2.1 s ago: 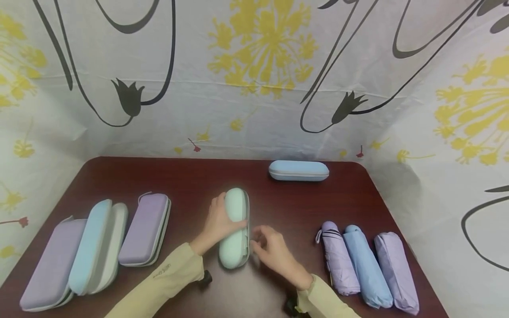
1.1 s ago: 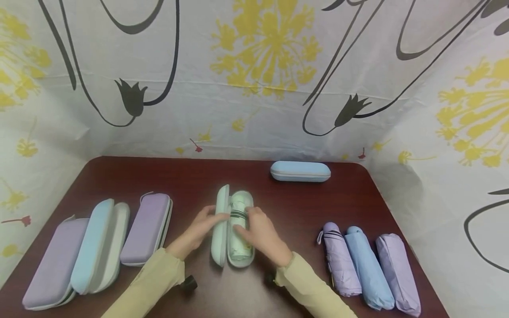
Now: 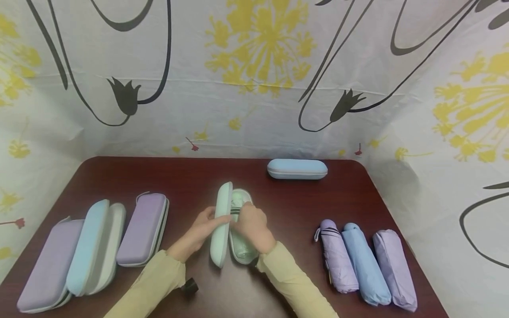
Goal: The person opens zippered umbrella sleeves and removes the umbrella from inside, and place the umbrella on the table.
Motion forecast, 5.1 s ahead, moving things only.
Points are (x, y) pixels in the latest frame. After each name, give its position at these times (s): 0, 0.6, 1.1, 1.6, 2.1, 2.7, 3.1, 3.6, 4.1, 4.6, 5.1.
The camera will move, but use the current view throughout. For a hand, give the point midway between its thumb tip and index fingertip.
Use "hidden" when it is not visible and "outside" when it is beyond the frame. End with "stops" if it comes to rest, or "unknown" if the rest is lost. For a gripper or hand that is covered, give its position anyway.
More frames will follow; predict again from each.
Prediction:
mint green zippered umbrella case: (232, 225) (233, 225) (221, 228) (193, 229) (182, 229) (178, 227) (178, 226) (174, 225) stops
mint green folded umbrella: (243, 225) (244, 223) (266, 220) (304, 245) (312, 246) stops
left hand: (231, 213) (232, 213) (218, 216) (190, 217) (185, 215) (183, 213) (181, 211) (177, 209) (200, 206) (221, 202) (233, 198)
right hand: (242, 218) (247, 212) (271, 211) (308, 234) (316, 236) (318, 236) (315, 238) (314, 237) (312, 233) (310, 227) (316, 211)

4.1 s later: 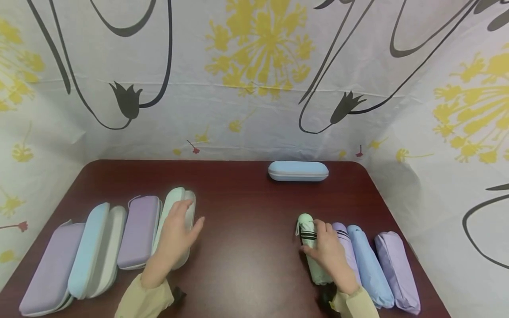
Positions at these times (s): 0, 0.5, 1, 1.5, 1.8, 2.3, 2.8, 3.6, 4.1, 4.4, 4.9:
light blue rounded zippered umbrella case: (298, 170) (298, 170) (298, 170) (298, 170) (298, 170) (298, 170) (298, 171) (297, 172) (292, 174) (290, 176) (273, 185)
left hand: (201, 209) (222, 204) (234, 200) (252, 192) (255, 191) (257, 189) (259, 184) (253, 185) (249, 185) unknown
right hand: (314, 235) (311, 229) (317, 213) (324, 193) (331, 178) (329, 167) (324, 164) (320, 168) (315, 174) (314, 178) (299, 183)

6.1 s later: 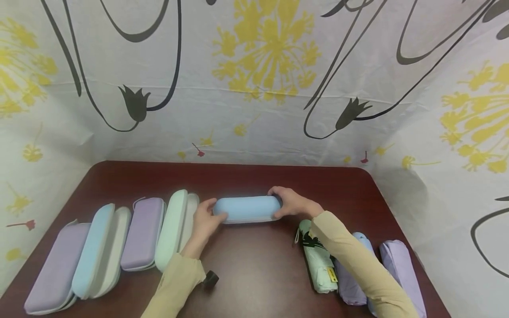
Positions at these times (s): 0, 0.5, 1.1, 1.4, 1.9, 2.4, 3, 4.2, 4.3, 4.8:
left hand: (224, 207) (230, 207) (232, 212) (231, 212) (231, 211) (230, 212) (230, 214) (232, 219) (232, 221) (233, 225)
right hand: (274, 206) (277, 196) (275, 199) (274, 199) (276, 202) (278, 199) (291, 206) (287, 213) (286, 213) (281, 214)

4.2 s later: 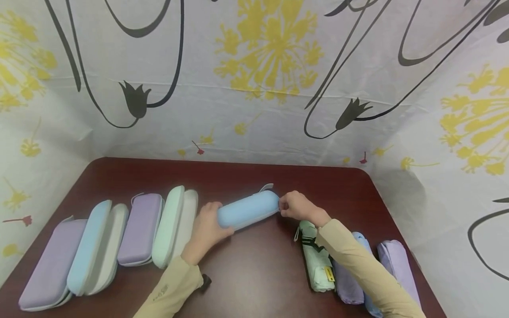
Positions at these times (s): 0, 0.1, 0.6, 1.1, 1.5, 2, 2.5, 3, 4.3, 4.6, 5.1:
light blue rounded zippered umbrella case: (248, 210) (248, 211) (247, 212) (247, 215) (249, 216) (252, 217) (255, 217) (256, 219) (257, 222) stops
left hand: (231, 218) (232, 219) (232, 223) (232, 229) (237, 234) (250, 238) (257, 240) (252, 231) (255, 199) (253, 201) (246, 205)
right hand: (287, 212) (285, 212) (280, 213) (279, 213) (274, 218) (272, 227) (275, 231) (279, 232) (281, 231) (286, 233) (287, 230)

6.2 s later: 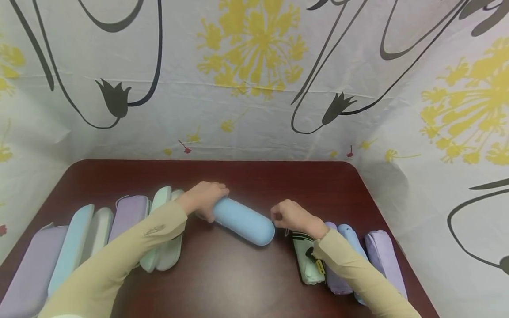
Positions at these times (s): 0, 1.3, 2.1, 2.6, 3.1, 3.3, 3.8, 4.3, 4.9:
left hand: (225, 208) (219, 215) (218, 217) (218, 218) (217, 218) (218, 218) (218, 218) (218, 220) (216, 205)
right hand: (280, 223) (285, 228) (279, 224) (272, 227) (255, 230) (249, 231) (241, 233) (258, 207) (265, 215)

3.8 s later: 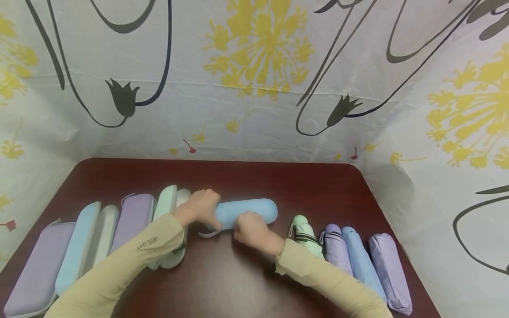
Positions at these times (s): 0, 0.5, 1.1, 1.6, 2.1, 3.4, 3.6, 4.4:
light blue rounded zippered umbrella case: (245, 214) (244, 214) (241, 214) (241, 218) (238, 220) (237, 220) (236, 219) (232, 220)
left hand: (222, 218) (222, 220) (221, 205) (228, 190) (237, 188) (239, 211) (237, 212) (231, 212)
right hand: (245, 233) (263, 208) (269, 216) (261, 234) (252, 242) (255, 207) (254, 207) (239, 206)

